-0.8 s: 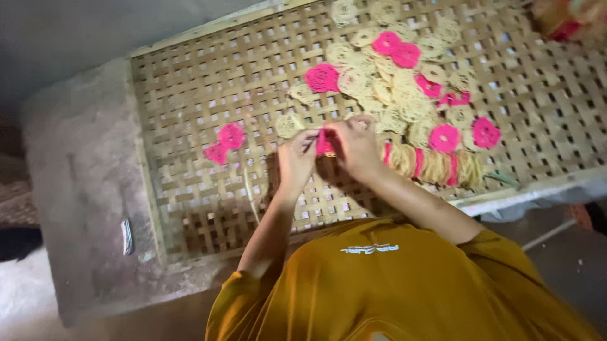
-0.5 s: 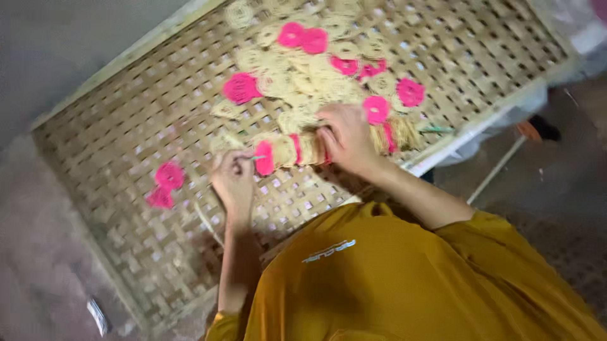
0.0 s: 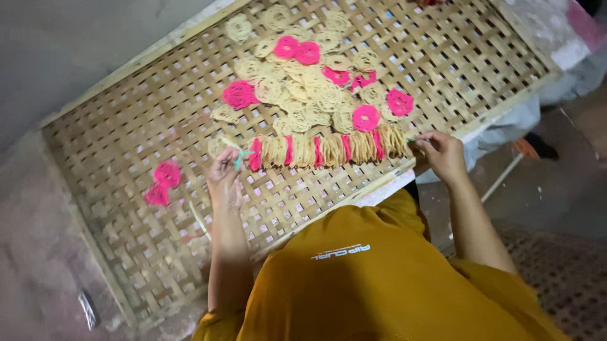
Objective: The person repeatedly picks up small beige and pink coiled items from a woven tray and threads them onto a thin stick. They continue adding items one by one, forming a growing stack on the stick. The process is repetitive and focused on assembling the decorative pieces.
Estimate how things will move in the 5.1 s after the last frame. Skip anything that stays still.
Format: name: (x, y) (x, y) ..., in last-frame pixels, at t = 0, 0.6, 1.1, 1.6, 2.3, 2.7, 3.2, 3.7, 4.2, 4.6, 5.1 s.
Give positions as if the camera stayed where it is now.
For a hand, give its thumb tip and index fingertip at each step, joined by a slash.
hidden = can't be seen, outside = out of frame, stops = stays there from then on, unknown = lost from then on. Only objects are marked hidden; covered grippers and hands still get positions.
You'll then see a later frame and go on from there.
string of beige and pink coiled crackers: (331, 150) (320, 132) (319, 129) (290, 125) (278, 149) (270, 141) (252, 130) (259, 139) (260, 130) (262, 136) (257, 144)
left hand: (239, 163)/(229, 147) (230, 134)/(221, 118) (236, 119)/(238, 113) (183, 157)/(185, 151) (179, 191)/(181, 184) (169, 175)/(171, 170) (130, 179)/(135, 177) (151, 189)/(152, 186) (179, 120)/(186, 111) (250, 110)/(255, 106) (255, 110)/(261, 110)
right hand: (418, 142)/(417, 138) (399, 104)/(398, 97) (399, 102)/(397, 93) (375, 66)/(374, 59) (352, 81)/(350, 79) (338, 70)/(339, 70) (324, 55)/(316, 62) (318, 69)/(315, 77) (297, 54)/(298, 59) (254, 91)/(247, 94) (265, 119)/(247, 101)

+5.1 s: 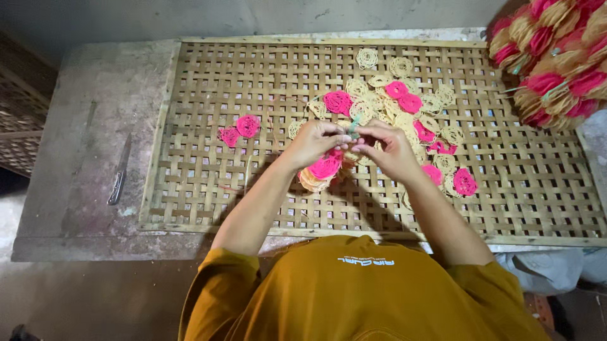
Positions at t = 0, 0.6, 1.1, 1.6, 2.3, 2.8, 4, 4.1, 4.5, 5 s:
string of beige and pink coiled crackers: (332, 165) (340, 160) (331, 166) (324, 165) (330, 169) (344, 182) (340, 166) (338, 170) (347, 178) (339, 181)
left hand: (346, 139)/(350, 142) (349, 146)/(351, 139) (329, 149)/(337, 143) (326, 142)/(331, 139) (315, 146)/(322, 143) (318, 162)/(324, 156) (316, 134)/(321, 134) (307, 141)/(311, 140) (341, 147)/(345, 150) (341, 154)/(345, 156)
right hand: (352, 150)/(348, 130) (364, 132)/(368, 136) (337, 134)/(331, 124) (332, 155)/(333, 146) (360, 168)/(358, 167) (376, 177)/(376, 174) (379, 144)/(376, 143) (373, 156)/(371, 154) (361, 141)/(357, 143) (360, 150)/(355, 150)

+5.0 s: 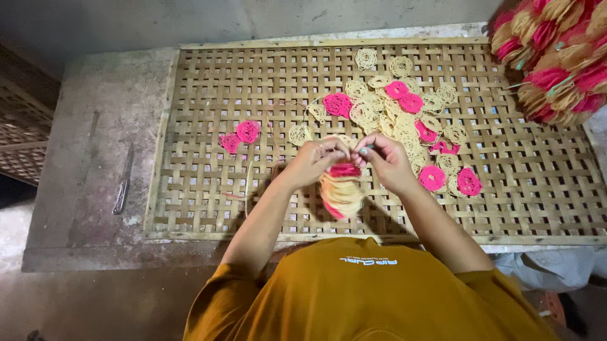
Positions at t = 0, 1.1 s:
left hand: (343, 156)/(347, 158) (342, 153)/(348, 145)

